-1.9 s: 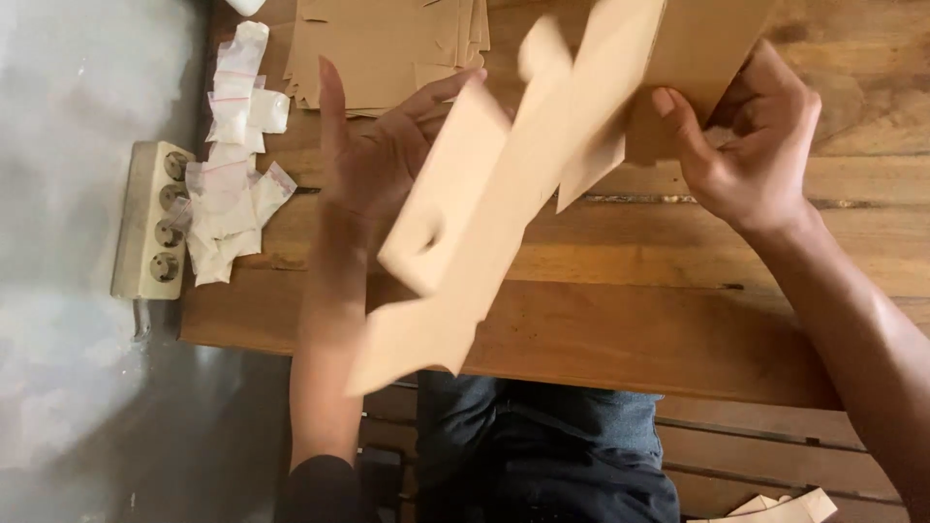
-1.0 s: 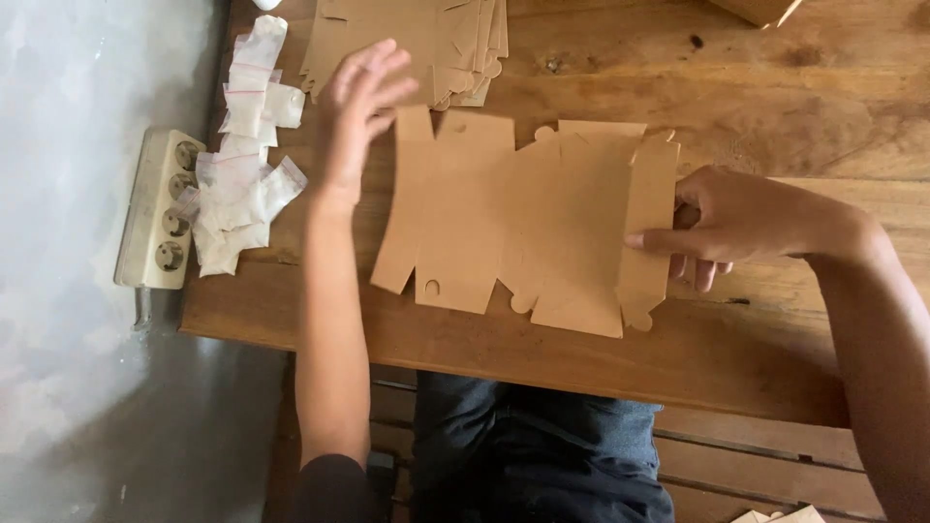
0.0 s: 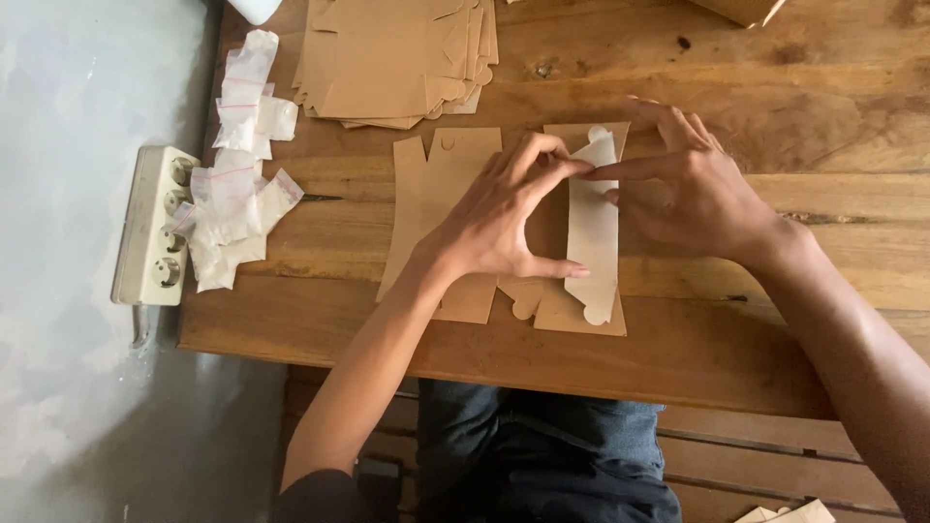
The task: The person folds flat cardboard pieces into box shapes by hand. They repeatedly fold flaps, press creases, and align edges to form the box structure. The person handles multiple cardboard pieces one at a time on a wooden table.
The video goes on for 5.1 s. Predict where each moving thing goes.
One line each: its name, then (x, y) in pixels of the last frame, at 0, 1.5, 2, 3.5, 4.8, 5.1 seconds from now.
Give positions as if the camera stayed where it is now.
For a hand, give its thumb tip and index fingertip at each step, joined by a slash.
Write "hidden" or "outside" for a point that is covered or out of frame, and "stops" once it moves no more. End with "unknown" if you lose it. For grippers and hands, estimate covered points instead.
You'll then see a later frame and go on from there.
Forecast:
left hand: (586, 278)/(583, 172) (589, 243)/(592, 154) (591, 260)/(592, 154) stops
right hand: (618, 197)/(589, 179) (611, 147)/(660, 73) (607, 219)/(646, 135) (607, 231)/(633, 159) (607, 137)/(642, 79) (602, 189)/(631, 122)

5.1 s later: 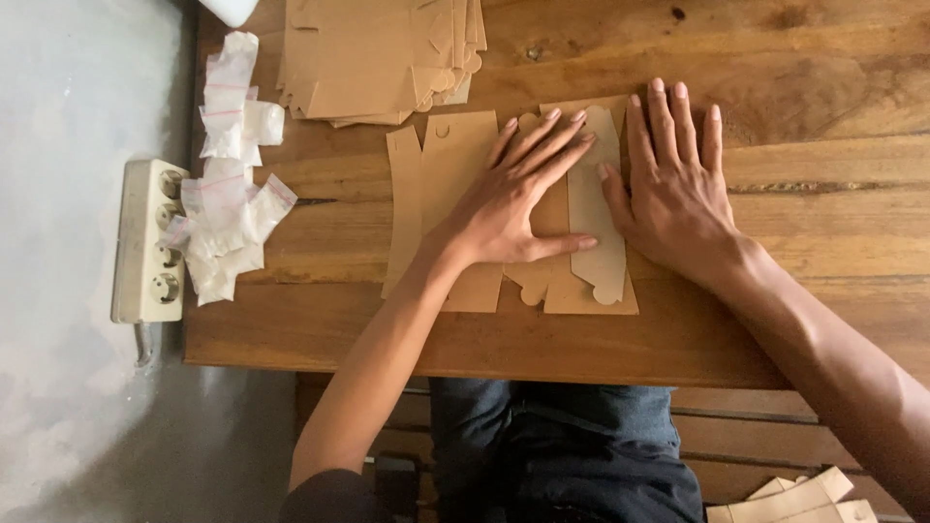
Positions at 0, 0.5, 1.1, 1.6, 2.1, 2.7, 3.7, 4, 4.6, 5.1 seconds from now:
die-cut cardboard box blank: (520, 209) (522, 208) (524, 209) (522, 209) (520, 210) (520, 211) (546, 197) (516, 93) (526, 100) (522, 100)
left hand: (595, 248)/(592, 134) (594, 247)/(592, 133) (595, 247)/(594, 134) (592, 247)/(593, 134) (592, 249)/(592, 135) (593, 247)/(578, 120) (443, 128)/(503, 114) (344, 97)/(438, 93) (409, 168)/(410, 121) (390, 98)/(355, 52)
right hand: (605, 169)/(631, 96) (609, 250)/(639, 167) (610, 158)/(643, 74) (610, 147)/(643, 67) (611, 262)/(642, 178) (613, 133)/(626, 56) (663, 133)/(674, 100) (681, 102)/(696, 109) (653, 138)/(648, 127) (654, 136)/(659, 126)

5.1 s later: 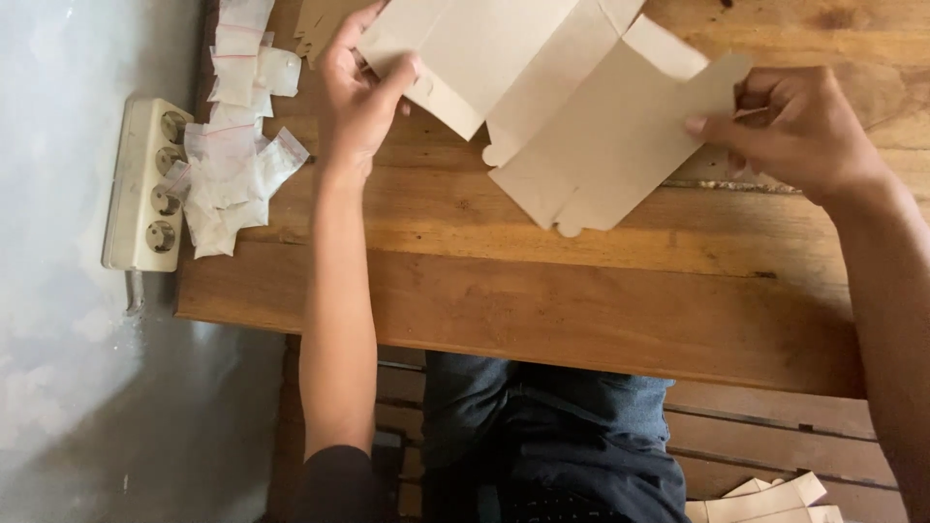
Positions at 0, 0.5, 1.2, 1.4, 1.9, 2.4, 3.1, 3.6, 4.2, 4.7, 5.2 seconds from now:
die-cut cardboard box blank: (559, 76) (573, 113) (571, 125) (572, 130) (572, 135) (570, 139) (568, 144) (566, 144) (567, 144) (565, 143) (568, 136)
left hand: (421, 58)/(389, 3) (509, 77)/(498, 32) (611, 211)/(603, 162) (619, 230)/(601, 160) (603, 236)/(612, 133) (605, 241)/(607, 121) (595, 251)/(602, 126) (582, 233)/(599, 125) (594, 247)/(601, 125) stops
right hand: (690, 127)/(696, 118) (658, 209)/(749, 205) (653, 226)/(641, 224) (641, 242)/(635, 239) (633, 215)/(627, 180) (621, 270)/(599, 142) (616, 234)/(595, 148) (622, 283)/(595, 149) (616, 229)/(597, 156) (624, 287)/(593, 147) (611, 242)/(596, 142)

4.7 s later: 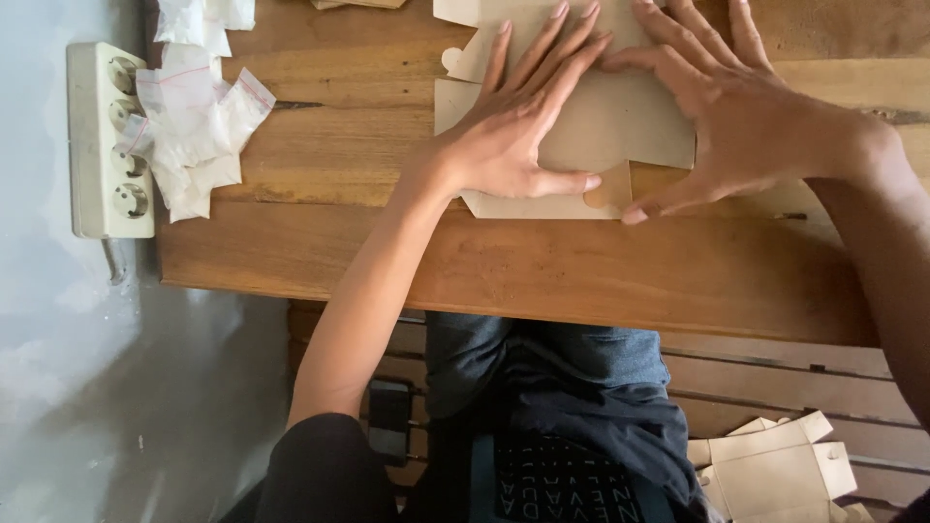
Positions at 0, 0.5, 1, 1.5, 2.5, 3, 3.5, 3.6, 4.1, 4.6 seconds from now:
die-cut cardboard box blank: (564, 62) (567, 53) (566, 48) (564, 46) (563, 40) (547, 33) (556, 36) (558, 36) stops
left hand: (599, 185)/(606, 34) (601, 185)/(609, 32) (600, 185)/(607, 28) (596, 186)/(607, 27) (441, 125)/(438, 86) (464, 222)/(468, 186) (474, 198)/(445, 123) (484, 191)/(422, 103) (496, 154)/(421, 75) (483, 196)/(396, 137)
right hand: (630, 232)/(597, 65) (616, 181)/(601, 59) (616, 186)/(597, 55) (614, 200)/(595, 47) (626, 205)/(594, 58) (605, 147)/(555, 96) (615, 182)/(505, 165) stops

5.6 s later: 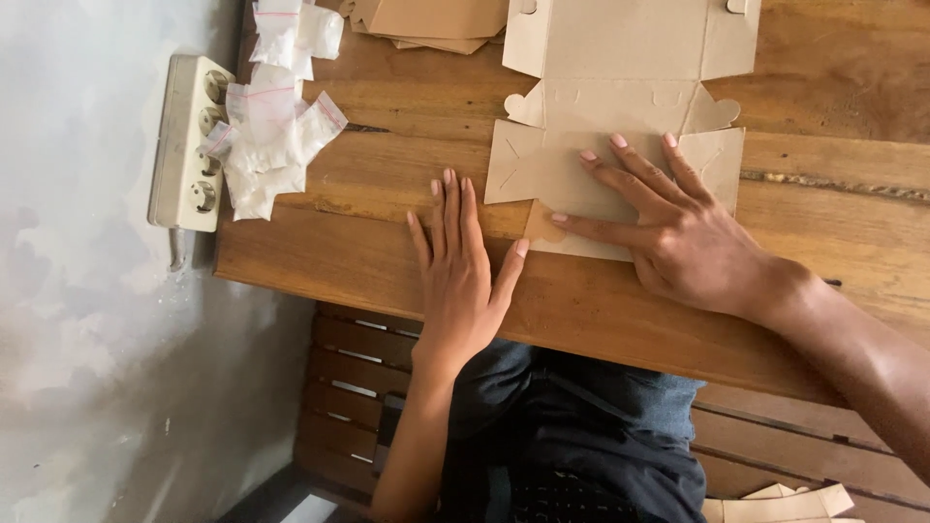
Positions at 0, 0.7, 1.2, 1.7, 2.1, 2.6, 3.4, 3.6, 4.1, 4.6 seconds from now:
die-cut cardboard box blank: (620, 108) (621, 105) (621, 106) (620, 108) (619, 107) (625, 110) (633, 101) (635, 100) (640, 104) (644, 106)
left hand: (523, 243)/(466, 181) (546, 191)/(478, 120) (532, 235)/(476, 167) (547, 197)/(484, 124) (542, 227)/(535, 157) (517, 226)/(553, 211) (537, 177)/(530, 162) (541, 182)/(551, 151) (672, 258)/(676, 165) (672, 259)/(673, 170)
right hand: (648, 234)/(558, 217) (646, 238)/(559, 217) (648, 237)/(559, 219) (645, 238)/(558, 219) (647, 235)/(566, 213) (719, 243)/(684, 235) (695, 196)/(708, 184) (692, 190)/(709, 171) (679, 203)/(725, 138) (706, 233)/(743, 138)

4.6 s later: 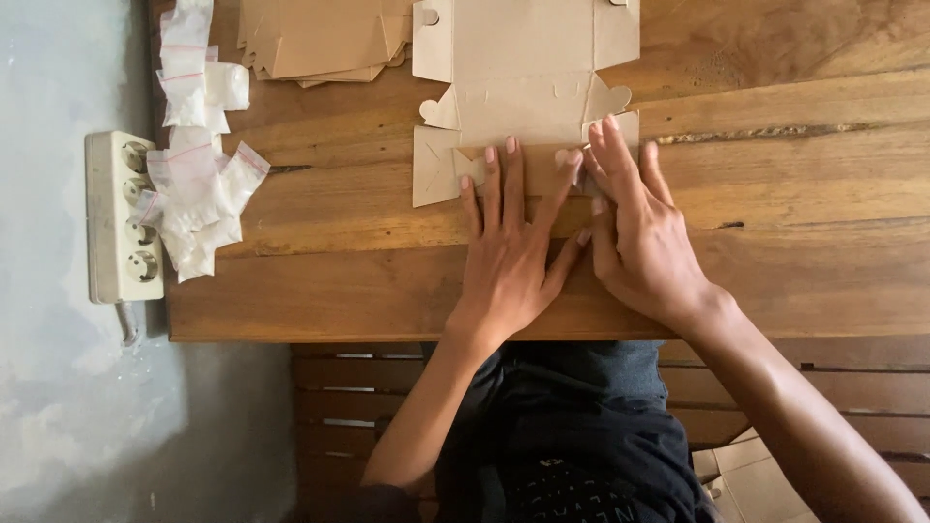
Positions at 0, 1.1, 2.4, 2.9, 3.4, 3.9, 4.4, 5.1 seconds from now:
left hand: (588, 234)/(565, 154) (580, 493)/(581, 334) (576, 238)/(572, 175) (576, 237)/(568, 175) (577, 237)/(569, 175) (484, 229)/(458, 185) (461, 190)/(458, 174) (460, 165)/(406, 110)
right hand: (606, 205)/(608, 115) (585, 159)/(601, 87) (583, 175)/(621, 103) (581, 128)/(626, 55) (578, 175)/(617, 95) (573, 188)/(519, 110) (566, 194)/(486, 168) (560, 192)/(485, 166)

